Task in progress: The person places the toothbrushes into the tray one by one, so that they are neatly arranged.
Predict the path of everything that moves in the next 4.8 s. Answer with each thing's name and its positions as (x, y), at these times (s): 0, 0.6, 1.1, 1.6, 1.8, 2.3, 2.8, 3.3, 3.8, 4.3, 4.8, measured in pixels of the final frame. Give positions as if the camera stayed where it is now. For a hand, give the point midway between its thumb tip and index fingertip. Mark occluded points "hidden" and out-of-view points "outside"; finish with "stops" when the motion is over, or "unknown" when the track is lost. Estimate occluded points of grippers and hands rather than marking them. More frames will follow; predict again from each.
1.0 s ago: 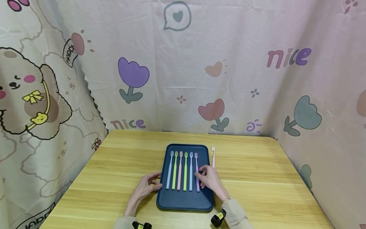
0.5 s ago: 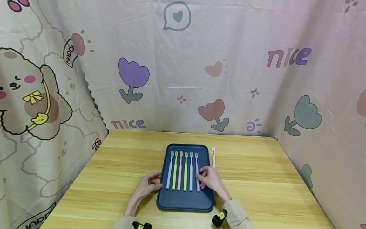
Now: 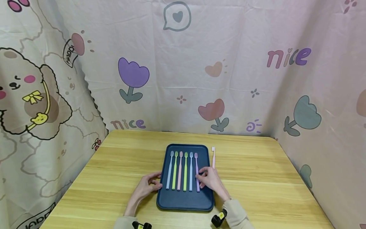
light pink toothbrush: (213, 163) (213, 163) (213, 163) (213, 163) (213, 163) (214, 164) (213, 164) (215, 166) (215, 170) stops

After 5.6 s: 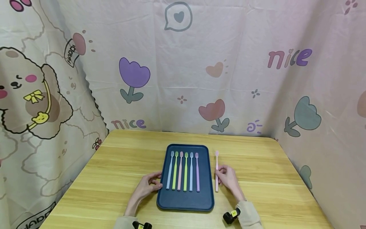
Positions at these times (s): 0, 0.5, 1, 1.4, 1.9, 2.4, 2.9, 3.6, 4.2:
light pink toothbrush: (217, 171) (217, 171) (212, 171) (209, 172) (206, 173) (204, 173) stops
right hand: (213, 174) (213, 173) (208, 173) (205, 175) (202, 175) (201, 176) stops

